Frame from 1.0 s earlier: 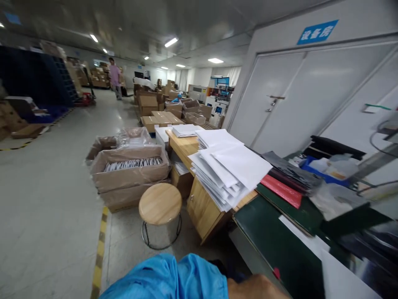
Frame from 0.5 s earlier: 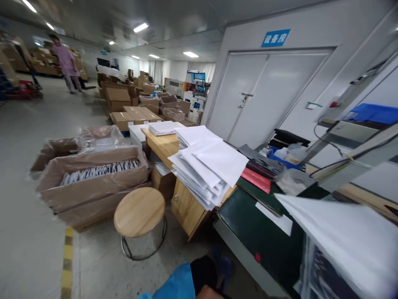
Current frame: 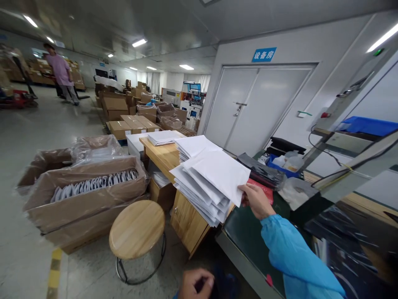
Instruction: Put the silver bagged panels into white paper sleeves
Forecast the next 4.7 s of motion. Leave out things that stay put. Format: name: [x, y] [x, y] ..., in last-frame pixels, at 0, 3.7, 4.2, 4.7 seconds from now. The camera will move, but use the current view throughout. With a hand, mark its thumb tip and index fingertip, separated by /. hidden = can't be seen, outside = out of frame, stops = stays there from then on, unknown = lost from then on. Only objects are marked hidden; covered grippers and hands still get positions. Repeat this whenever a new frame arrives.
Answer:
white paper sleeve: [219, 173] hidden hidden [212, 161]
right hand: [238, 184]/[242, 189] outside outside outside

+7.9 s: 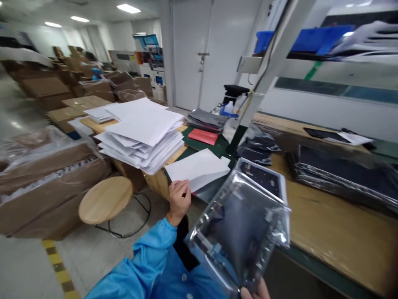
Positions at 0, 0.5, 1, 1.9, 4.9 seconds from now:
silver bagged panel: hidden hidden [236, 226] [236, 209] hidden
white paper sleeve: [198, 169] [203, 169] [205, 174] [209, 175] [263, 190]
left hand: [188, 187]/[193, 184] [189, 183]/[194, 174] [188, 201]/[189, 194] [200, 220]/[205, 222] [222, 193]/[222, 187]

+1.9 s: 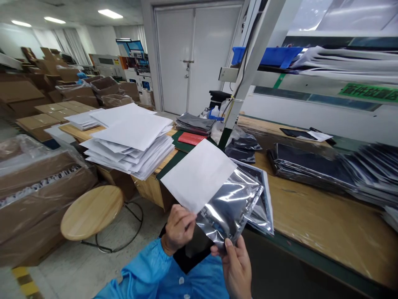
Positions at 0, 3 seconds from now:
white paper sleeve: [199, 174] [247, 184]
left hand: [192, 218]/[197, 219] [212, 190]/[212, 185]
right hand: [226, 239]/[225, 230] [263, 211]/[263, 208]

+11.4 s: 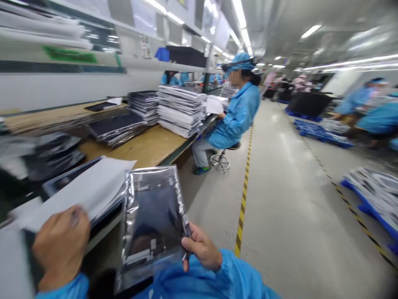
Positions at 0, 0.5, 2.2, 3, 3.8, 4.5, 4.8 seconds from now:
silver bagged panel: [153, 226] [150, 225] [85, 177] [96, 187] hidden hidden hidden
white paper sleeve: [89, 186] [95, 183] [7, 151] [72, 163] [83, 180] [69, 208] outside
right hand: [183, 241]/[175, 231] [176, 234]/[170, 229] [138, 165]/[145, 153] [125, 160]/[125, 158] [127, 175]/[129, 174] [130, 169]/[137, 171] [129, 171]/[136, 171]

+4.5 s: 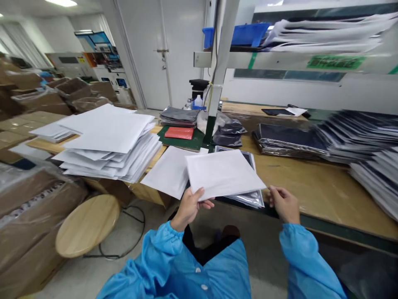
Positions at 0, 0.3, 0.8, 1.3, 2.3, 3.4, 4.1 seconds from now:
white paper sleeve: [222, 174] [173, 164] [170, 169] stops
silver bagged panel: [246, 179] [246, 179] [246, 179] [246, 179] [237, 171] [346, 231] [285, 236]
white paper sleeve: hidden hidden hidden hidden [215, 176] [222, 166] [228, 162]
left hand: [206, 186]/[207, 188] [179, 180]/[179, 180] [185, 193]/[184, 206] [214, 187]/[212, 189] [212, 184]/[209, 191] [203, 167]/[203, 161] [223, 182]/[227, 182]
right hand: [266, 184]/[267, 190] [264, 184]/[266, 189] [265, 185]/[266, 190] [260, 193]/[264, 202] [261, 184]/[265, 184] [323, 275]/[324, 269] [291, 287]/[280, 261]

